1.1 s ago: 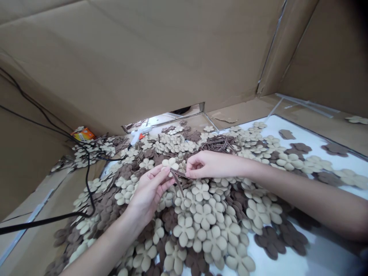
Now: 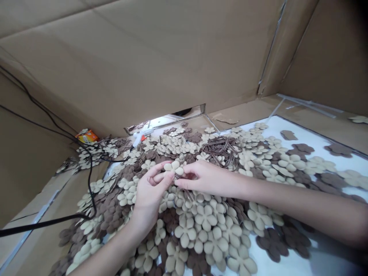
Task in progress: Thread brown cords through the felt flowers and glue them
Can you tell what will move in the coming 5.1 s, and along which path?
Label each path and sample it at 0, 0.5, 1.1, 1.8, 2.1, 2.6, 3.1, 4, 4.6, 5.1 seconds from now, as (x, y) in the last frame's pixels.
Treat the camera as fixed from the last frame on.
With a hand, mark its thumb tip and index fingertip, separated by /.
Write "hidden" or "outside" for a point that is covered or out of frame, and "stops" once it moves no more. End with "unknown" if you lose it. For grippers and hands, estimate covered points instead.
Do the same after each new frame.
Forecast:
beige felt flower with brown cord: (175, 170) (174, 167) (175, 170) (174, 171) (174, 172) (176, 175) (175, 175) (188, 195) stops
left hand: (175, 172)/(169, 162) (171, 169)/(176, 172) (178, 173)/(178, 176) (178, 174)/(178, 176) (177, 174)/(178, 176) (172, 173)/(180, 173) (180, 175)/(180, 179) (194, 195)/(191, 200) stops
right hand: (176, 185)/(186, 188) (178, 177)/(186, 185) (178, 178)/(187, 187) (179, 179)/(187, 187) (178, 179)/(187, 187) (182, 177)/(189, 184) (184, 173)/(188, 180) (191, 145)/(194, 148) (191, 151)/(198, 146) (191, 149)/(197, 146)

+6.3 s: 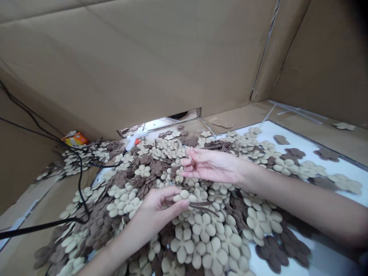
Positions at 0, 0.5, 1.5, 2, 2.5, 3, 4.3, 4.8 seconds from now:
beige felt flower with brown cord: (185, 199) (184, 199) (185, 199) (185, 200) (184, 199) (171, 182) (172, 181) (169, 181)
left hand: (189, 200)/(185, 207) (189, 200)/(184, 209) (190, 201)/(185, 210) (188, 202)/(185, 208) (188, 202)/(185, 210) (178, 182)/(177, 188) (178, 181)/(175, 183) (174, 179)/(163, 172)
right hand: (186, 156)/(193, 155) (189, 157)/(197, 154) (189, 154)/(197, 152) (190, 156)/(196, 154) (190, 157)/(196, 152) (186, 151)/(187, 163) (185, 156)/(195, 159) (182, 160)/(190, 163)

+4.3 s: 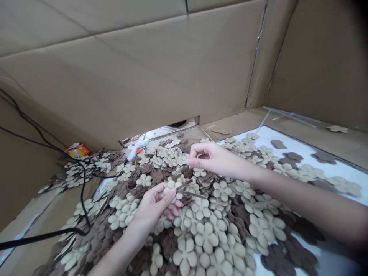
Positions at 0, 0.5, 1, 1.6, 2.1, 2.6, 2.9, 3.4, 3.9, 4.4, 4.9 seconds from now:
beige felt flower with brown cord: (173, 189) (170, 190) (170, 188) (164, 185) (160, 187) stops
left hand: (179, 189)/(176, 192) (175, 187)/(164, 181) (171, 188)/(175, 193) (174, 191)/(172, 184) (166, 187)/(163, 185) (169, 188)/(162, 188) (172, 189)/(164, 190) (171, 187)/(165, 187) (171, 188)/(165, 190) (171, 187)/(166, 188) (169, 186)/(165, 188)
right hand: (185, 164)/(194, 167) (182, 168)/(190, 171) (185, 162)/(184, 172) (175, 183)/(174, 189) (173, 189)/(163, 187) (174, 190)/(164, 190) (174, 190)/(166, 191) (175, 189)/(166, 189) (175, 190)/(166, 189) (176, 188)/(167, 188) (176, 187)/(165, 185)

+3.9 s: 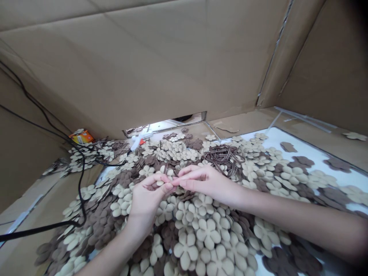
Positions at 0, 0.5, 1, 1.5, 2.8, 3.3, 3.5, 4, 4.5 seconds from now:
beige felt flower with brown cord: (167, 179) (167, 179) (166, 178) (168, 176) (183, 196) (173, 185) (172, 184) (175, 185) (176, 186)
left hand: (176, 181)/(169, 183) (176, 180)/(170, 181) (174, 179)/(169, 181) (173, 175)/(172, 176) (180, 185)/(185, 202) (174, 178)/(171, 193) (170, 176)/(169, 191) (164, 180)/(169, 198) (174, 181)/(170, 175)
right hand: (181, 184)/(171, 182) (181, 182)/(172, 181) (182, 181)/(171, 178) (187, 170)/(178, 174) unknown

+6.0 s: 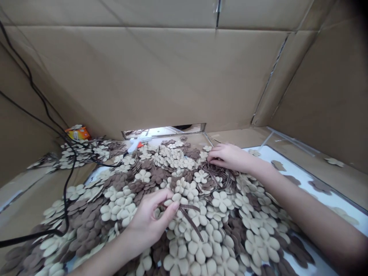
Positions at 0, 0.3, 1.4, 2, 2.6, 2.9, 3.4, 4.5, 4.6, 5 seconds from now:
beige felt flower with brown cord: (177, 204) (177, 203) (176, 202) (179, 201) (179, 202) (179, 202) (180, 202) (185, 209) (185, 210) (186, 213)
brown stitched cord: (209, 163) (208, 153) (212, 152) (222, 139) (219, 139) (224, 138) (232, 135) (187, 197) (187, 197) (185, 204)
left hand: (176, 201)/(171, 212) (176, 201)/(170, 213) (181, 201)/(175, 210) (184, 201)/(176, 210) (183, 202)/(177, 211) (182, 202)/(176, 211) (185, 202)/(178, 212) (186, 209)/(188, 212) (184, 210)/(187, 211) (185, 213)/(189, 213)
right hand: (212, 161)/(209, 163) (216, 147)/(209, 146) (210, 141)/(208, 137) (225, 126)/(223, 132) (226, 125)/(223, 132) (229, 123)/(226, 131) (235, 120)/(237, 128) (182, 184)/(185, 195) (182, 184)/(185, 194) (179, 193)/(181, 200)

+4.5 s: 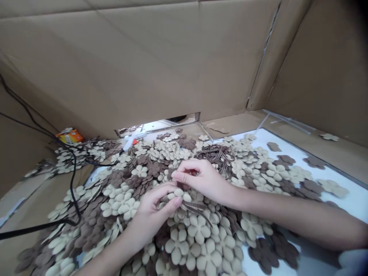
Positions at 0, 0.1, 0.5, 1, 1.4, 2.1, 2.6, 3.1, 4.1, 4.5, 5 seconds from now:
beige felt flower with brown cord: (180, 198) (181, 198) (181, 201) (181, 201) (180, 200) (181, 202) (182, 205) (178, 198) (170, 189) (171, 195) (157, 172)
brown stitched cord: (180, 186) (180, 187) (178, 193) (177, 192) (180, 175) (181, 170) (185, 163) (186, 162) (187, 168) (188, 166) (191, 161)
left hand: (181, 198)/(183, 200) (180, 198)/(183, 199) (181, 201)/(185, 201) (180, 201)/(184, 202) (181, 200)/(183, 204) (183, 202)/(189, 196) (182, 206)/(189, 203) (179, 198)/(182, 198) (171, 188)/(172, 196) (173, 191)/(171, 200) (160, 172)/(164, 180)
right hand: (174, 175)/(179, 185) (173, 175)/(179, 184) (171, 183)/(175, 190) (173, 184)/(175, 185) (182, 162)/(187, 165) (185, 152)/(192, 158) (187, 146)/(198, 154) (188, 146)/(199, 153) (185, 153)/(190, 159) (185, 154)/(192, 158) (188, 146)/(196, 153)

